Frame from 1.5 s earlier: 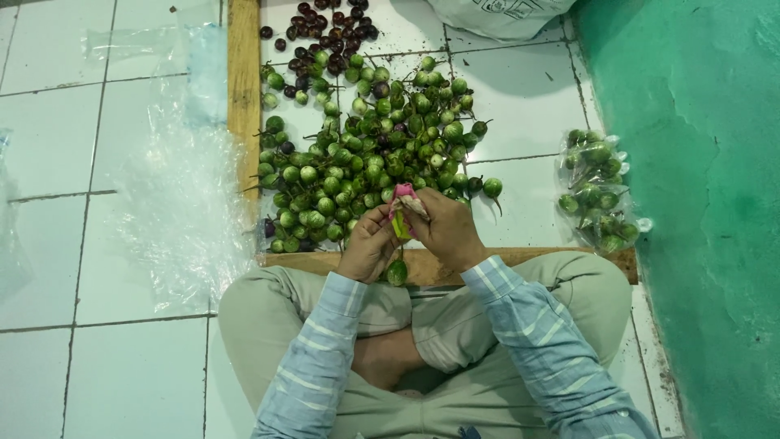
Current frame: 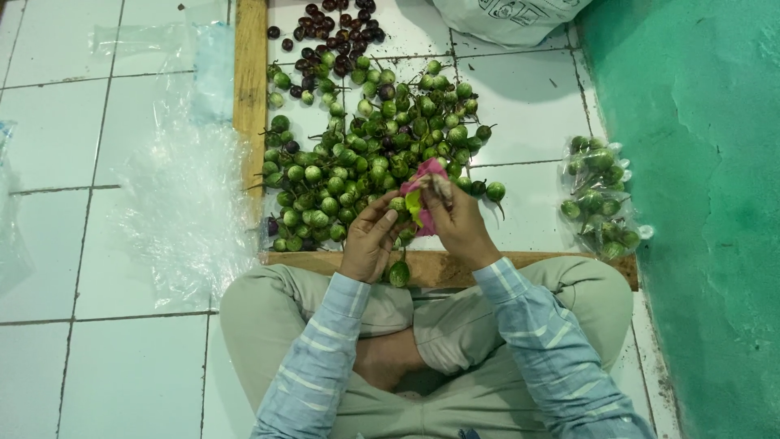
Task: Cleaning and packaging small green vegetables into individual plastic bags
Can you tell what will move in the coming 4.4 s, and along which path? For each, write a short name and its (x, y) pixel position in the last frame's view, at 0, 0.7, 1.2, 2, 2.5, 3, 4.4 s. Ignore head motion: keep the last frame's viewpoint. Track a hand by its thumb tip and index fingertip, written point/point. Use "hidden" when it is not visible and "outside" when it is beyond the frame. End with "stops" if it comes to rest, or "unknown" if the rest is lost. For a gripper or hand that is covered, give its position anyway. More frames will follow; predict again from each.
pink cloth: (427, 189) (414, 201) (405, 196) (405, 207) (397, 213) (422, 205) (396, 216)
small green eggplant: (399, 205) (395, 214) (393, 220) hidden hidden (392, 209) hidden
left hand: (397, 209)/(399, 189) (400, 217)/(406, 214) (411, 226)/(385, 187) (391, 209)/(398, 197) (394, 224)/(394, 220) (385, 211)/(392, 210) (392, 213)/(394, 211)
right hand: (422, 187)/(417, 193) (406, 210)/(423, 213) (391, 216)/(399, 206) (393, 240)/(398, 185) (407, 229)/(398, 207) (415, 218)/(411, 207) (407, 233)/(394, 200)

